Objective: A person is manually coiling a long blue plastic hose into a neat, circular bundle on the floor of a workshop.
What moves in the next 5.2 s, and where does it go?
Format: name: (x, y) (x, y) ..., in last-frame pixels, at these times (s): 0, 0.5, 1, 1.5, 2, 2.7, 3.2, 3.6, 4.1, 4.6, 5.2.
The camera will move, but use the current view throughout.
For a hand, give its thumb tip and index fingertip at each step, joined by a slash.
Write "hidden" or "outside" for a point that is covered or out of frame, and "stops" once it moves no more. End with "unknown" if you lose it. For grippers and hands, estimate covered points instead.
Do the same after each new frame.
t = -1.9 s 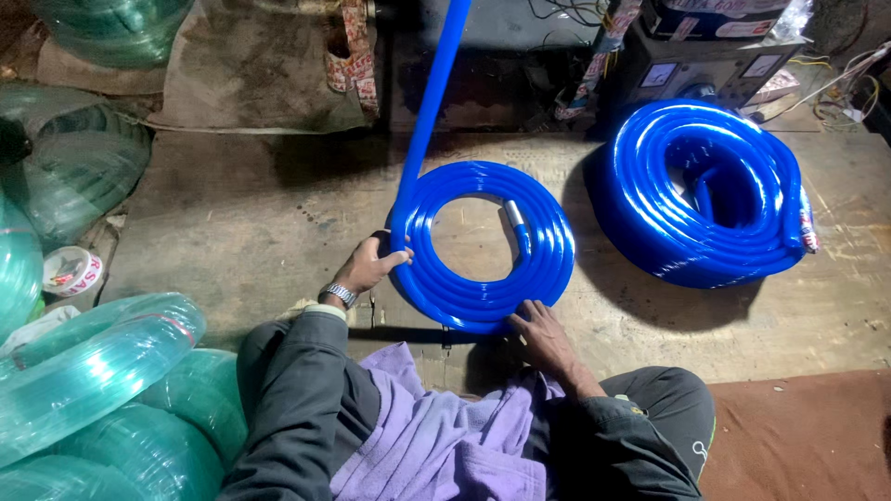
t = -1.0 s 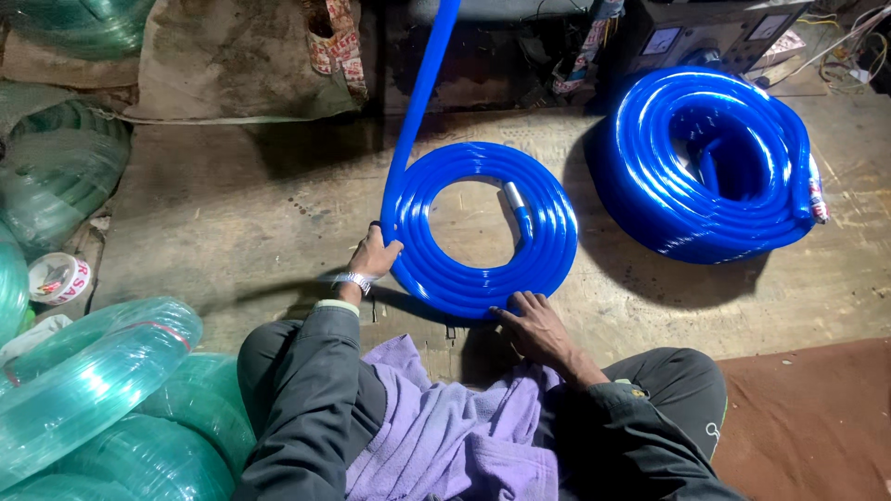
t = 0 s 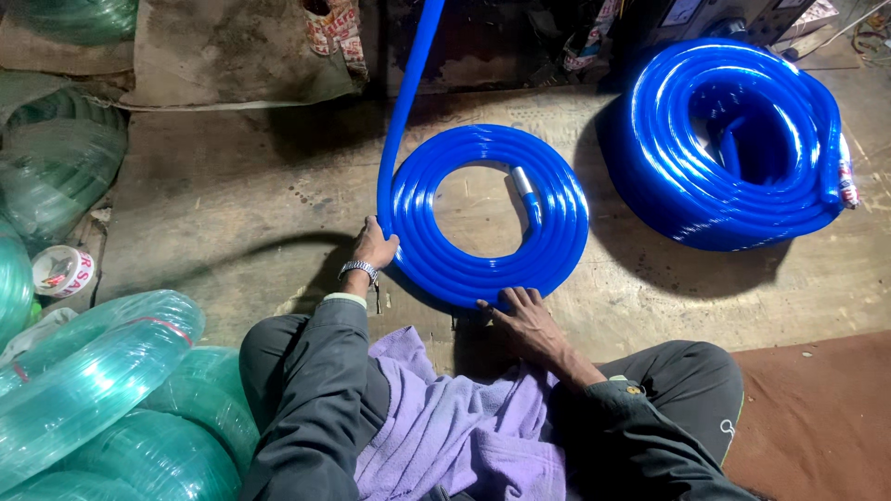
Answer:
long blue plastic hose in a flat coil: (480, 145) (482, 143) (475, 143) (474, 141) (474, 143) (473, 141) (472, 142) (466, 140) (469, 145) (456, 139) (460, 141)
left hand: (396, 236)/(373, 218) (393, 217)/(373, 196) (387, 219)/(388, 192) (382, 222)/(383, 194) stops
right hand: (497, 326)/(490, 314) (497, 318)/(483, 299) (492, 321)/(478, 302) (489, 317)/(477, 300) (488, 318)/(477, 300) (491, 318)/(480, 301) (492, 314)/(477, 298) (501, 288)/(491, 275) (500, 55)/(502, 13) outside (587, 24)/(591, 6)

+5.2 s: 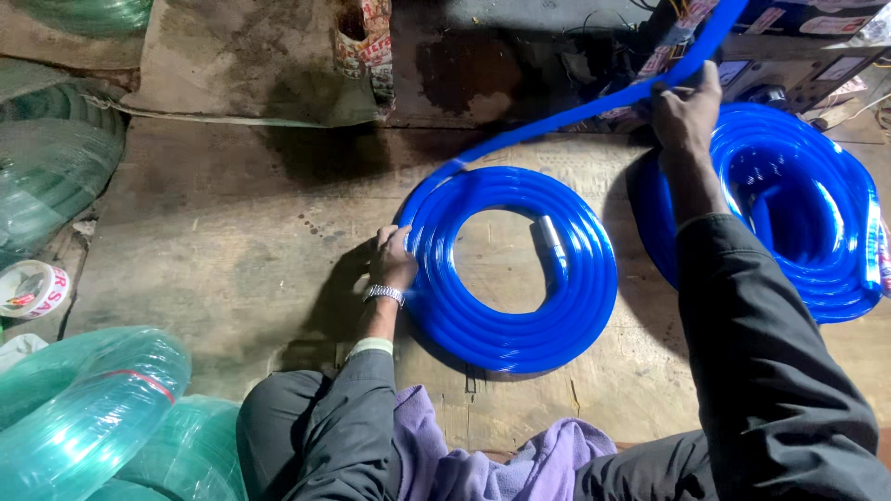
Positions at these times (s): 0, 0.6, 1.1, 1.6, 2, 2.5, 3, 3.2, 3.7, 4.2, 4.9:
left hand: (401, 260)/(410, 227) (403, 251)/(410, 225) (403, 249)/(413, 226) (405, 250)/(413, 227) (404, 249)/(411, 226) (390, 246)/(398, 223) (402, 246)/(407, 226) stops
right hand: (661, 85)/(669, 68) (661, 130)/(667, 111) (631, 149)/(640, 130) (617, 173)/(625, 147) (625, 183)/(638, 161) (615, 175)/(642, 174) (649, 141)/(670, 107) (658, 162)/(675, 140) (668, 186)/(692, 174) (670, 214)/(690, 203) (643, 256)/(669, 242)

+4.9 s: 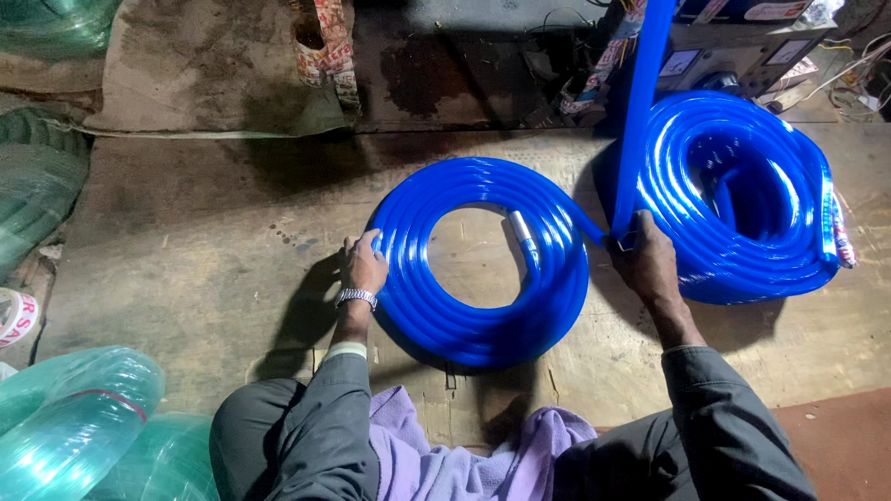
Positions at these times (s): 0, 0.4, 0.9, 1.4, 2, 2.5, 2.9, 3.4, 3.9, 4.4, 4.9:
long blue plastic hose in a flat coil: (476, 181) (480, 182) (486, 181) (494, 181) (537, 187) (534, 190) (518, 190) (528, 190) (524, 188) stops
left hand: (375, 255)/(379, 231) (379, 260)/(381, 236) (383, 263)/(381, 239) (421, 240)/(423, 222) (594, 164)/(566, 135) (589, 165)/(573, 144) (545, 225)/(548, 207) (543, 250)/(561, 244) (546, 267)/(554, 289) (547, 272)/(546, 306) (547, 268)/(553, 302)
right hand: (606, 241)/(629, 226) (600, 265)/(621, 250) (603, 288)/(612, 267) (584, 285)/(593, 270) (580, 296)/(581, 279) (581, 303)/(576, 277) (580, 311)/(579, 279) (605, 280)/(615, 270) (631, 274)/(640, 260) (590, 297)/(605, 286) (580, 303)/(603, 286)

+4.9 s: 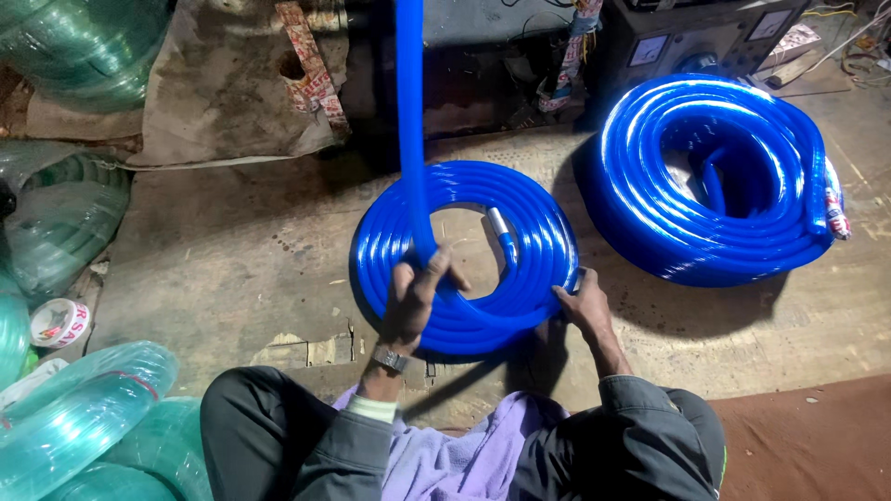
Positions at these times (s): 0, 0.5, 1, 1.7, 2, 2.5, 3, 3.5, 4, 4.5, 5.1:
long blue plastic hose in a flat coil: (459, 182) (451, 181) (442, 181) (441, 182) (439, 182) (441, 182) (445, 183) (447, 186) stops
left hand: (446, 244)/(461, 276) (393, 198)/(393, 199) (359, 234)/(373, 230) (355, 238)/(377, 244) (359, 235)/(382, 244) (362, 234)/(380, 246) (371, 239)/(387, 252) (373, 246)/(380, 258) (376, 253)/(373, 263) (368, 263)/(346, 258) (367, 264)/(348, 257)
right hand: (547, 290)/(574, 273) (538, 298)/(548, 290) (518, 346)/(503, 314) (527, 350)/(519, 326) (526, 353)/(520, 333) (517, 353)/(509, 331) (521, 345)/(516, 328) (513, 354)/(508, 335) (515, 355)/(509, 339) (495, 364)/(488, 345) (494, 364)/(479, 346)

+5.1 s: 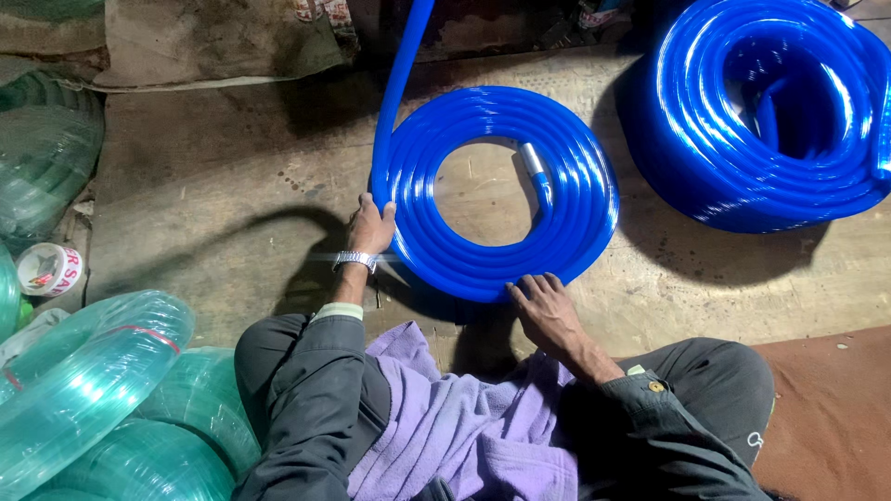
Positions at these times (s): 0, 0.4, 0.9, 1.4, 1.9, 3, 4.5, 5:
long blue plastic hose in a flat coil: (489, 111) (488, 112) (489, 111) (486, 110) (473, 113) (466, 114) stops
left hand: (390, 202)/(367, 195) (390, 200)/(368, 195) (390, 209)/(369, 192) (389, 211)/(367, 193) (367, 184)/(364, 161) (370, 192)/(378, 163) stops
right hand: (524, 309)/(510, 291) (523, 311)/(511, 292) (509, 315)/(492, 290) (501, 310)/(490, 287) (479, 248)/(475, 222) unknown

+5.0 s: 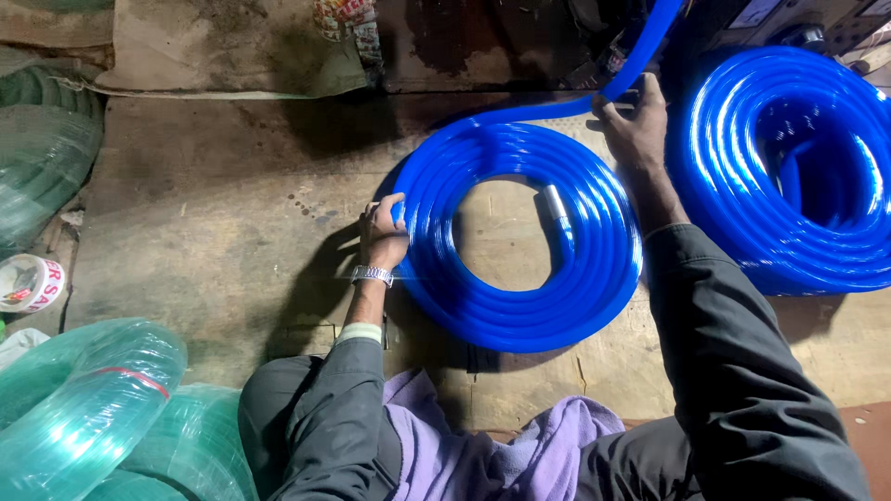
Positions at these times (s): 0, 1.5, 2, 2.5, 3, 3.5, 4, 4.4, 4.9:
long blue plastic hose in a flat coil: (505, 149) (521, 147) stops
right hand: (597, 96)/(617, 77) (709, 56)/(740, 44) (687, 87)/(716, 77) (675, 116)/(696, 108) (660, 140)/(686, 128) (661, 160)/(686, 145) (655, 172)/(684, 162) (658, 191)/(677, 176) (661, 193)/(676, 179)

